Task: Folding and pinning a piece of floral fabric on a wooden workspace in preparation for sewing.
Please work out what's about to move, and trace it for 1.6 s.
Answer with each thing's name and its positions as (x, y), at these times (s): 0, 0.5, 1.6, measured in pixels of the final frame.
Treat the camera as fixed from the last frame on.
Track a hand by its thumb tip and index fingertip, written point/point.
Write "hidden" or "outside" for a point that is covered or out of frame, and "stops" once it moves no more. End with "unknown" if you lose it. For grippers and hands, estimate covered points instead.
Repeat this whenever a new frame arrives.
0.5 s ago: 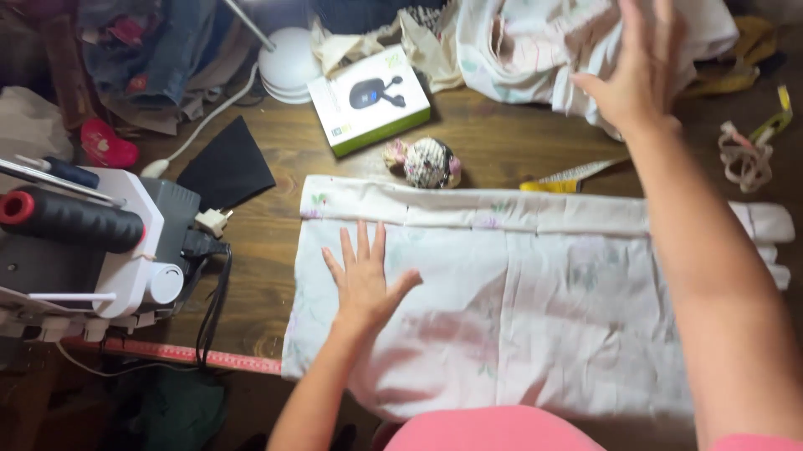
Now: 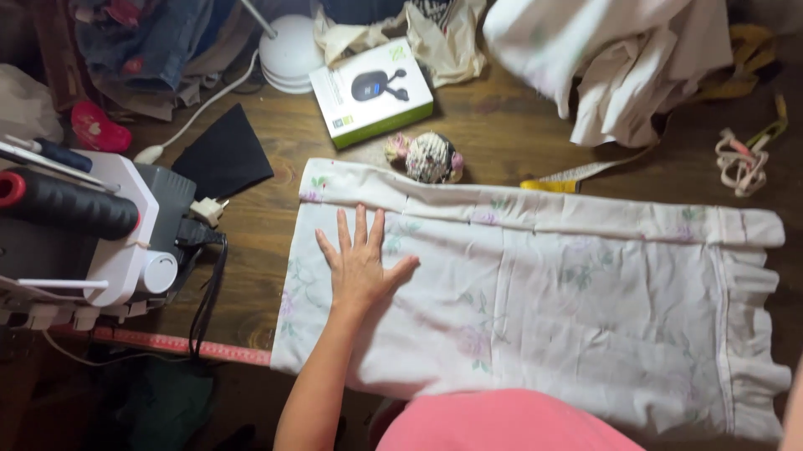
folded floral fabric with pinned hem and ruffle: (527, 298) (527, 298) (393, 394)
left hand: (417, 261)/(381, 214) (371, 243)/(334, 209) (208, 377)/(167, 353)

